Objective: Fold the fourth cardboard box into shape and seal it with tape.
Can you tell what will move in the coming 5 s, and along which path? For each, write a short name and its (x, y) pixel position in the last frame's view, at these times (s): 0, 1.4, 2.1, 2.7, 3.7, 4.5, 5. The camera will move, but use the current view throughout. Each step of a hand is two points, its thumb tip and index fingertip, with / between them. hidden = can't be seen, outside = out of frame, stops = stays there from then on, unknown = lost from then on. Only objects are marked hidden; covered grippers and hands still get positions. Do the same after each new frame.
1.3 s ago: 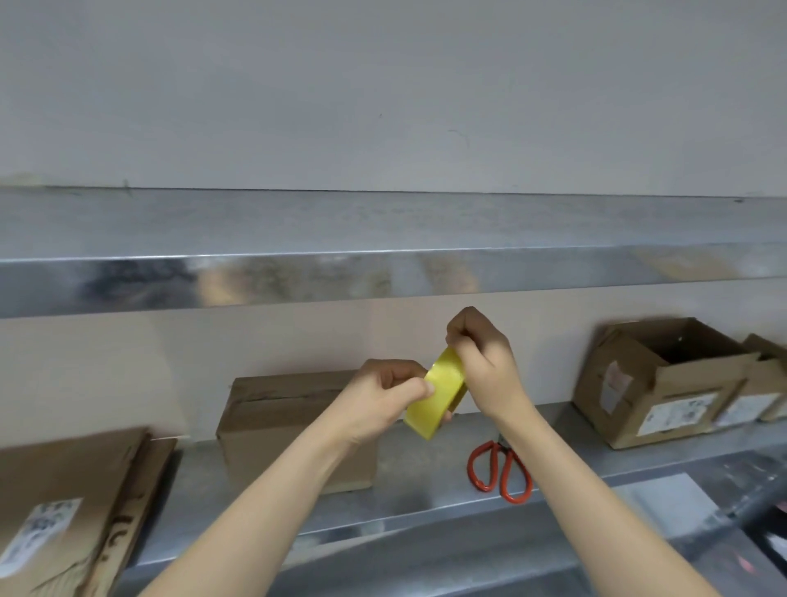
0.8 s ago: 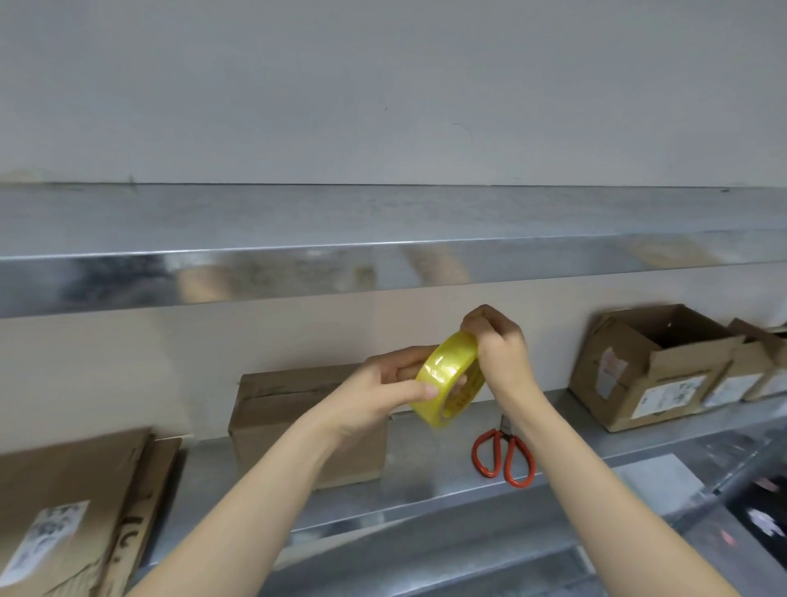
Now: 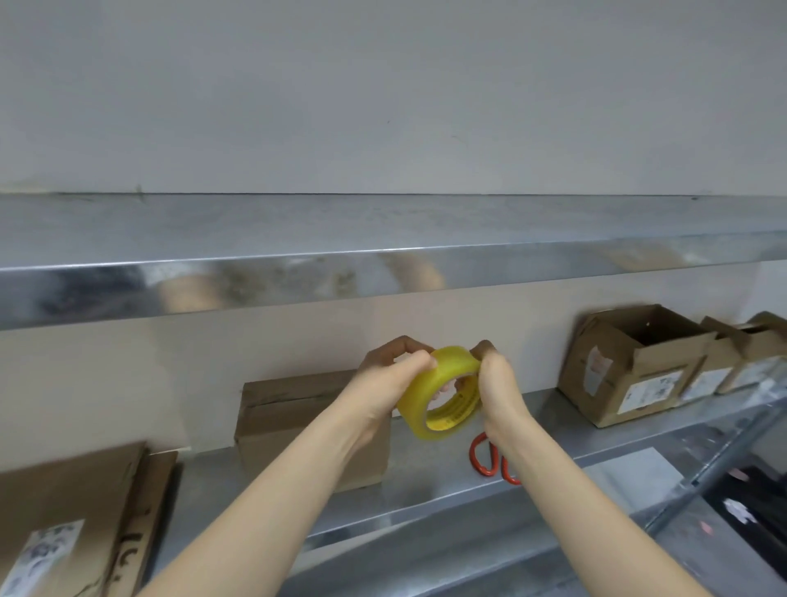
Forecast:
yellow tape roll: (440, 393) (449, 348) (458, 387) (448, 399) (449, 363) (442, 389) (435, 448)
left hand: (431, 364)/(442, 363) (444, 335)/(458, 328) (459, 351)/(458, 334) (451, 351)/(444, 351) (410, 329)/(402, 320) (391, 310)/(385, 313) (396, 331)/(384, 316)
right hand: (470, 351)/(465, 366) (471, 320)/(464, 322) (475, 331)/(474, 336) (458, 329)/(456, 333) (433, 348)/(445, 336) (418, 343)/(424, 338) (417, 382)/(424, 389)

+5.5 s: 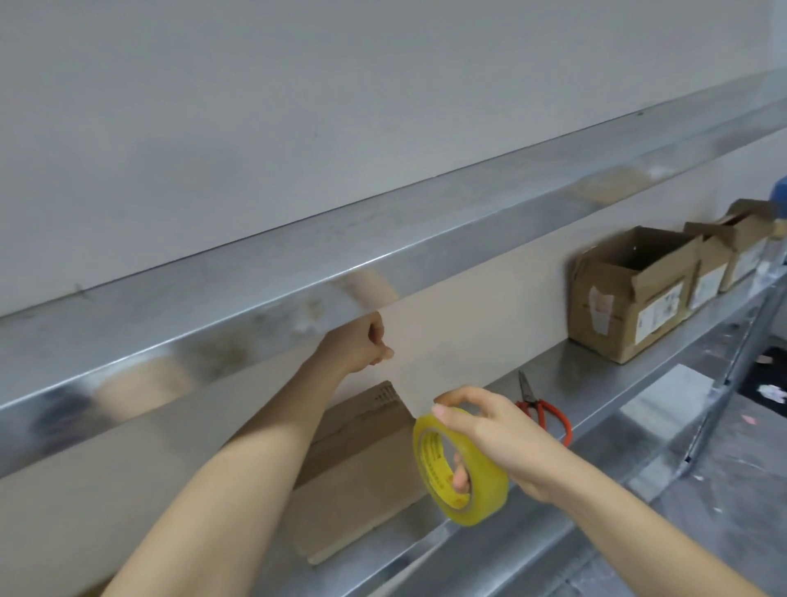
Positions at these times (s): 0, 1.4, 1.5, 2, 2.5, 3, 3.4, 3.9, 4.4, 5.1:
yellow tape roll: (460, 469) (447, 482) (446, 483) (445, 486) (440, 481) (438, 479) (439, 475) (436, 468) (441, 466) (445, 483)
left hand: (386, 357)/(374, 344) (385, 384)/(382, 378) (384, 384)/(382, 381) (400, 380)/(397, 378) (387, 382)/(391, 390) (399, 392)/(400, 391) (399, 391)/(402, 400) (404, 392)/(408, 397) (424, 403)/(407, 412) (422, 402)/(404, 409)
right hand: (430, 406)/(431, 404) (426, 417)/(422, 427) (425, 418)/(421, 428) (423, 423)/(420, 432) (423, 417)/(417, 428) (419, 416)/(416, 426) (419, 414)/(414, 426) (417, 408)/(413, 427) (415, 405)/(418, 418) (413, 421)/(418, 443)

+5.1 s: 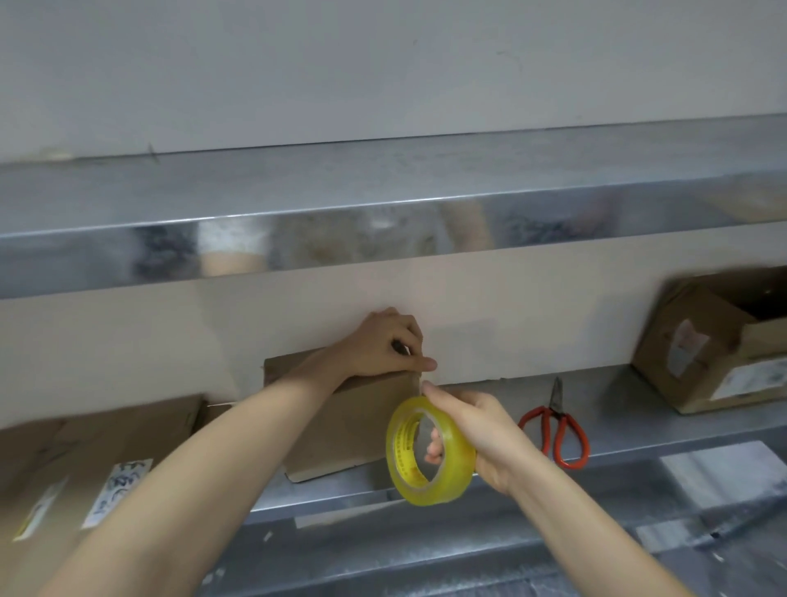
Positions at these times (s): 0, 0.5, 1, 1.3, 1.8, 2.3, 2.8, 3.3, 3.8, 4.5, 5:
yellow tape roll: (429, 450) (415, 442) (418, 447) (415, 449) (413, 450) (413, 449) (412, 449) (412, 450) (408, 449) (406, 448) (401, 455)
red-handled scissors: (555, 427) (555, 427) (555, 427) (553, 429) (545, 421) (548, 432) (540, 408) (515, 412) (520, 393) (514, 390) (509, 387)
left hand: (438, 367)/(419, 367) (429, 345)/(405, 346) (437, 383)/(406, 346) (434, 393)/(403, 343) (437, 398)/(402, 345) (439, 398)/(404, 343) (436, 398)/(404, 344) (435, 399)/(401, 345) (434, 396)/(401, 343) (432, 394)/(402, 343) (434, 402)/(401, 342)
right hand: (420, 382)/(419, 404) (406, 394)/(411, 389) (431, 402)/(421, 389) (544, 430)/(561, 420) (544, 426)/(556, 410) (538, 436)/(556, 430) (519, 405)/(506, 413) (491, 418)/(483, 433) (506, 400)/(487, 408) unknown

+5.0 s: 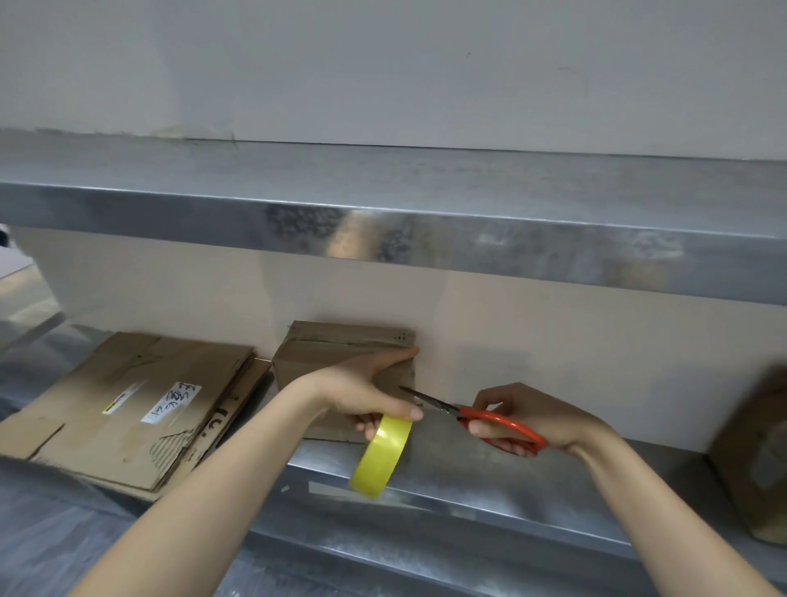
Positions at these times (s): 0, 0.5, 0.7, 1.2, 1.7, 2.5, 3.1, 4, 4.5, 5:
yellow tape roll: (380, 454) (378, 453) (375, 452) (352, 377) (357, 338) (346, 331) (344, 331) (353, 323) (343, 308) (365, 332)
red-handled scissors: (484, 422) (508, 448) (503, 456) stops
left hand: (424, 415)/(417, 348) (421, 414)/(418, 346) (417, 414)/(418, 343) (379, 338)/(384, 332) (392, 316)/(391, 303) (414, 371)/(412, 362) (407, 381)/(403, 370) (358, 343)/(365, 323) (347, 332)/(339, 313) (342, 288)/(338, 264)
right hand: (461, 428)/(475, 431) (495, 452)/(512, 440) (497, 455)/(509, 446) (439, 356)/(435, 359) (406, 376)/(404, 363) (406, 384)/(411, 393) (402, 391)/(412, 351) (378, 332)/(374, 308) (362, 309)/(371, 293) (374, 309)/(355, 331)

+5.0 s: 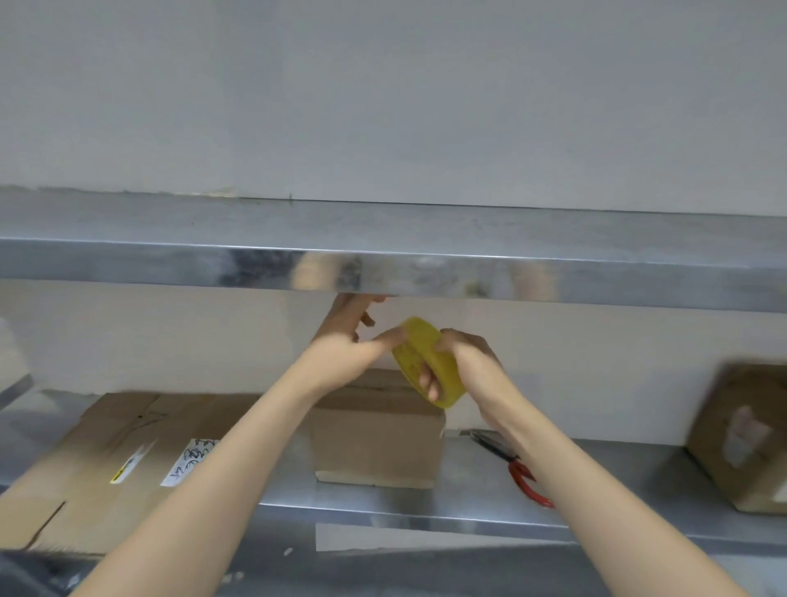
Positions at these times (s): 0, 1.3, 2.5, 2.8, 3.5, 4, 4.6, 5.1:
yellow tape roll: (428, 362) (429, 401) (439, 417) (441, 419) (442, 398) (449, 412) (447, 398) (454, 388)
left hand: (405, 324)/(400, 303) (420, 373)/(407, 371) (445, 386)/(425, 384) (433, 377)/(443, 390) (409, 349)/(434, 371) (455, 341)/(436, 384) (427, 345)/(434, 362) (426, 321)/(423, 340)
right hand: (434, 340)/(418, 361) (434, 384)/(430, 399) (451, 401)/(445, 418) (463, 408)/(447, 419) (480, 401)/(451, 408) (440, 375)/(452, 417) (464, 393)/(451, 413) (459, 363)/(440, 388)

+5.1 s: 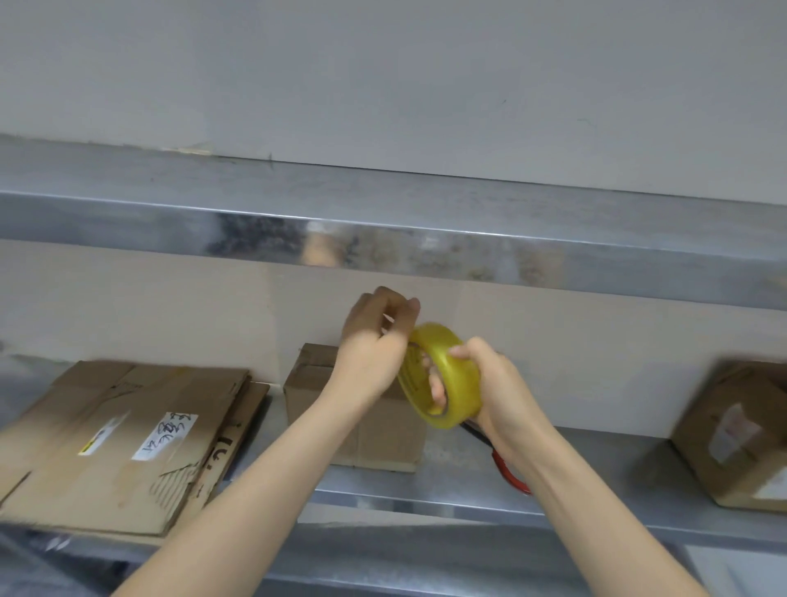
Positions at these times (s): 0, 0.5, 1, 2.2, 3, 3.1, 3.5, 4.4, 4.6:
yellow tape roll: (439, 375) (473, 362) (509, 391) (507, 397) (495, 412) (490, 413) (477, 413) (463, 417) (490, 454)
left hand: (414, 302)/(409, 322) (466, 389)/(471, 357) (520, 407)/(500, 416) (500, 348)/(497, 348) (496, 401)/(499, 391) (484, 386)/(494, 387) (482, 376)/(497, 384) (468, 386)/(476, 387) (486, 438)/(482, 418)
right hand: (446, 349)/(423, 375) (478, 358)/(458, 356) (521, 390)/(510, 398) (527, 394)/(500, 403) (508, 406)/(501, 428) (514, 409)/(499, 429) (490, 399)/(492, 427) (487, 420)/(469, 431) (485, 344)/(490, 388)

